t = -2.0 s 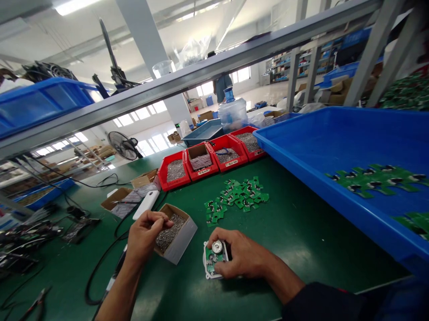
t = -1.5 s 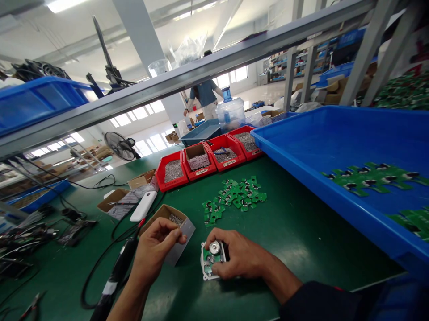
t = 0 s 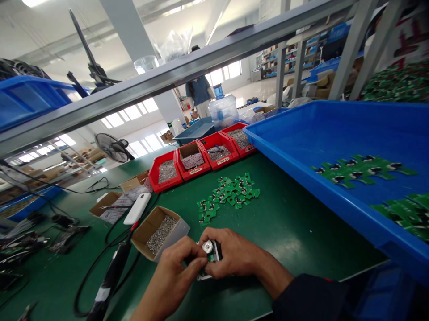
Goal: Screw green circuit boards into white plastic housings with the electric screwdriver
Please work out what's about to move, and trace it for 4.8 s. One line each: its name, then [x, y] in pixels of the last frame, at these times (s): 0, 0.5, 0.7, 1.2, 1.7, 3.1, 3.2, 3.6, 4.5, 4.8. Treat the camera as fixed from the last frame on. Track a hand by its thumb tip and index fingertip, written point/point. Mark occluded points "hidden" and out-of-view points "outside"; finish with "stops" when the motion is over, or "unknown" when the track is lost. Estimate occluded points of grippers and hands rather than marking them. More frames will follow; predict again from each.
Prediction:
black electric screwdriver: [113, 275] [113, 275] [115, 270] [85, 237] [127, 218] [125, 225] [127, 220] [126, 230] [130, 223] [132, 222]
left hand: [205, 257]/[204, 265] [114, 265]/[101, 260] [118, 280]/[105, 270] [99, 255]/[109, 227] [148, 239]/[146, 203] [161, 242]/[158, 213] [156, 241]/[155, 212] [173, 244]/[168, 216] [174, 236]/[169, 213] [178, 236]/[173, 215]

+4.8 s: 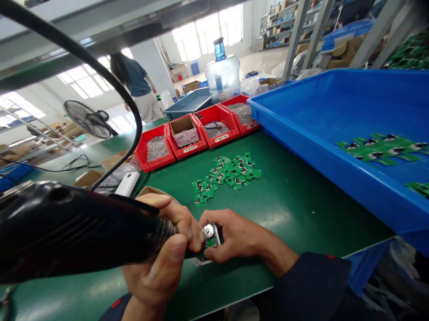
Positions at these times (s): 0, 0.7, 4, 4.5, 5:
black electric screwdriver: [80, 228] [81, 231] hidden [107, 261] [107, 261]
left hand: [177, 235]/[167, 202] [170, 232]/[161, 196] unknown
right hand: [207, 258]/[199, 238] [208, 258]/[201, 236] outside unknown

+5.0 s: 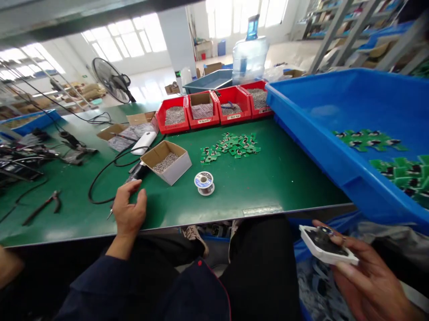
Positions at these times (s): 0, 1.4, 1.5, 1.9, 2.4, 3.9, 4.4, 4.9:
white plastic housing with metal wheel: [327, 244] [204, 177] stops
small green circuit board: hidden hidden hidden [220, 156] [237, 155] [191, 177] [202, 177] [202, 178]
left hand: [144, 191]/[139, 182] [185, 197]/[181, 182] [196, 195]/[185, 173] [204, 189]/[199, 169] [201, 189]/[190, 167] [185, 182]/[184, 177] [197, 182]/[199, 179] [199, 187]/[202, 178]
right hand: [328, 254]/[328, 238] [220, 164]/[214, 152] [218, 161]/[211, 154] [221, 159]/[219, 156] [246, 151]/[240, 148] [207, 188]/[198, 155] [206, 189]/[198, 166] [208, 184]/[199, 172]

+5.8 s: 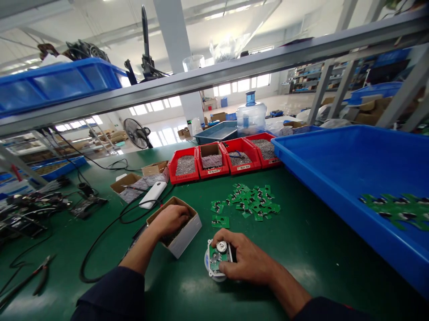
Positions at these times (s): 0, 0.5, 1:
left hand: [188, 217]/[191, 220] [187, 222]/[190, 219] [208, 262]/[216, 262]

